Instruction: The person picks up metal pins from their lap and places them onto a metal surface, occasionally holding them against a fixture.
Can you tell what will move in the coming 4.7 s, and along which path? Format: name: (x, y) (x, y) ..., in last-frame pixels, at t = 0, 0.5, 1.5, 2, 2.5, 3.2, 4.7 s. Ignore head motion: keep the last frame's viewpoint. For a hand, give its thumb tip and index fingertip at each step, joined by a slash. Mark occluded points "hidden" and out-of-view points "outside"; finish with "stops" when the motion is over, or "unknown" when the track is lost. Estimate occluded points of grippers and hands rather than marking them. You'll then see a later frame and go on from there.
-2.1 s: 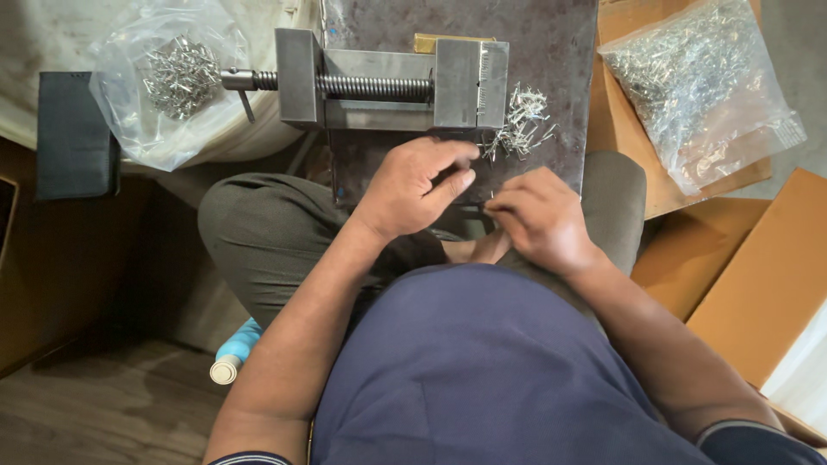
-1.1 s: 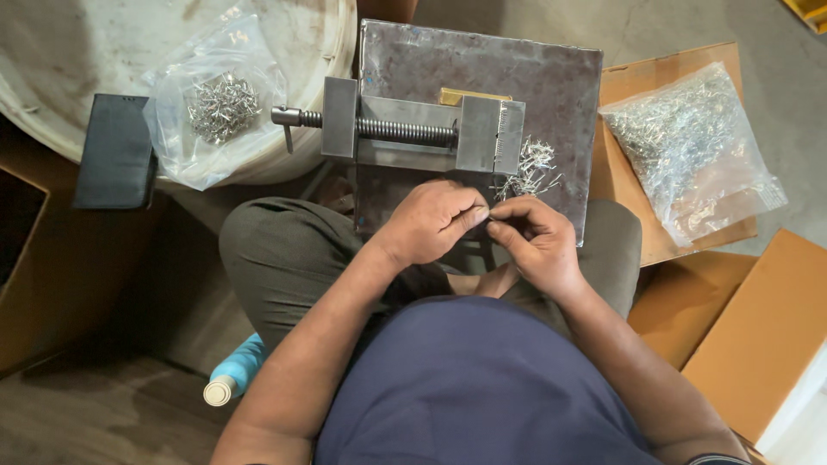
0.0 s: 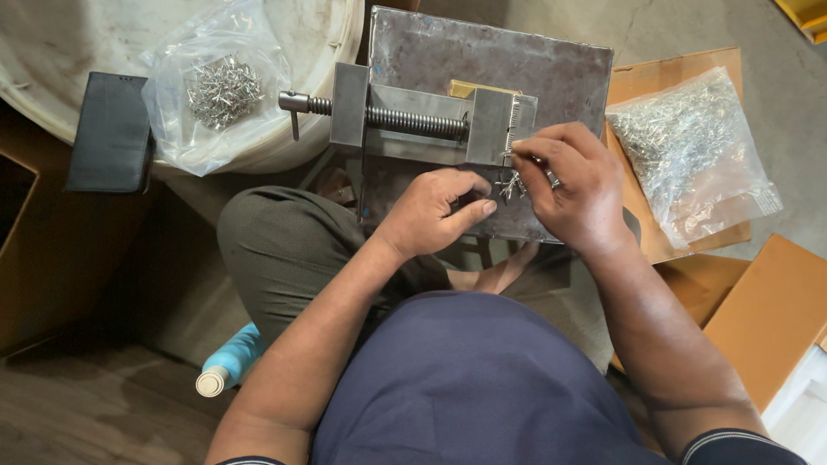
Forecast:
small silver metal pin: hidden hidden hidden (502, 211) (502, 210) (514, 152) (510, 155)
right hand: (518, 158)/(522, 146) (591, 171)/(595, 162) (548, 204)/(552, 201) (512, 202)/(506, 213) (501, 210)/(504, 201) (527, 155)/(532, 146) (518, 159)/(522, 143)

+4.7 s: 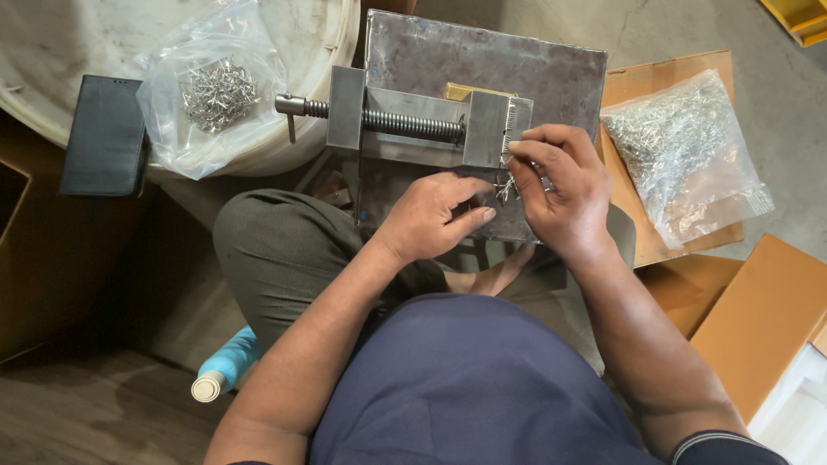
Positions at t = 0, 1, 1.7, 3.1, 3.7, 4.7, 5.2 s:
small silver metal pin: (505, 155) (503, 159) (509, 153) hidden (494, 210) (505, 161) hidden
left hand: (489, 215)/(490, 191) (488, 214)/(492, 186) (489, 217)/(498, 175) (495, 214)/(492, 192) (495, 222)/(484, 219) (489, 218)/(487, 200) (486, 215)/(486, 191)
right hand: (513, 159)/(517, 143) (504, 170)/(513, 159) (519, 162)/(520, 148) (564, 178)/(572, 182) (499, 215)/(503, 208) (517, 164)/(519, 157) (560, 154)/(564, 145)

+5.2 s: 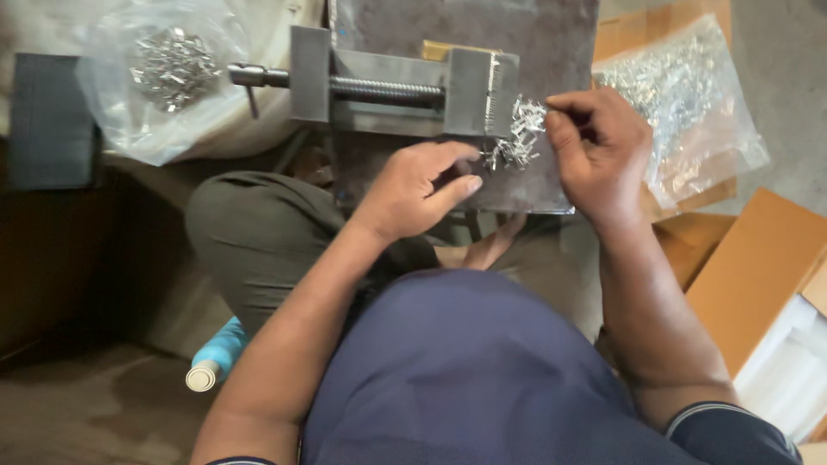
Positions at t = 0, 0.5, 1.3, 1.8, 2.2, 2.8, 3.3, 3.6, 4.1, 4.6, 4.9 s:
small silver metal pin: hidden hidden hidden (497, 210) (486, 190) (502, 159) (489, 137) (486, 138) (487, 134) (487, 137) hidden
left hand: (475, 184)/(474, 158) (476, 185)/(474, 165) (476, 185)/(473, 166) (477, 189)/(473, 171) (479, 200)/(483, 177) (475, 193)/(477, 154) (474, 192)/(482, 146) stops
right hand: (553, 113)/(557, 102) (527, 183)/(527, 167) (511, 217)/(521, 179) (509, 215)/(511, 210) (495, 193)/(500, 188) (512, 164)/(519, 157) (503, 139)/(506, 133) (500, 144)/(503, 132) (496, 139)/(496, 120) (498, 147)/(500, 132) (541, 141)/(546, 129)

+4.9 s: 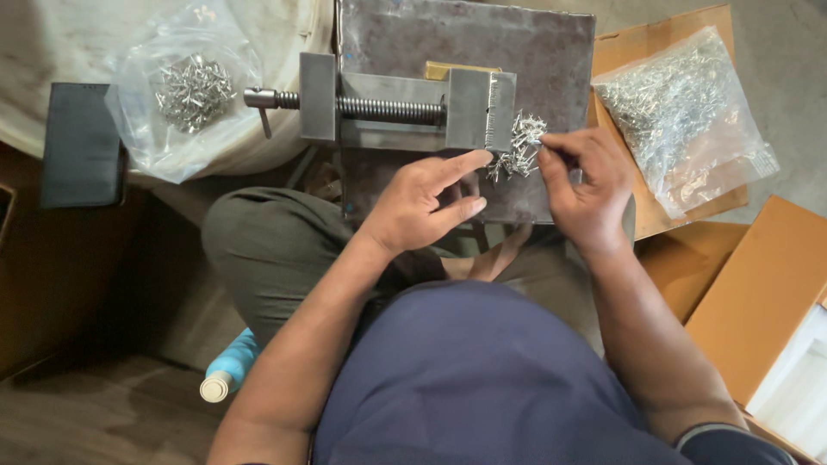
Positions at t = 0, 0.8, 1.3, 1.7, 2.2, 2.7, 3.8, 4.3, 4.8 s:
small silver metal pin: hidden hidden hidden hidden hidden hidden (487, 192) (503, 164) (495, 154)
left hand: (478, 206)/(488, 157) (478, 206)/(490, 153) (481, 202)/(487, 175) (481, 202)/(478, 181) (480, 201)/(472, 189) (478, 201)/(472, 188) (480, 207)/(469, 204) (481, 216)/(486, 171) (479, 212)/(483, 166)
right hand: (543, 152)/(548, 140) (551, 166)/(553, 156) (528, 186)/(530, 171) (490, 178)/(501, 164) (516, 184)/(520, 167) (488, 197)/(488, 177) (486, 192)/(489, 176) (515, 172)/(523, 164) (505, 157)/(510, 152)

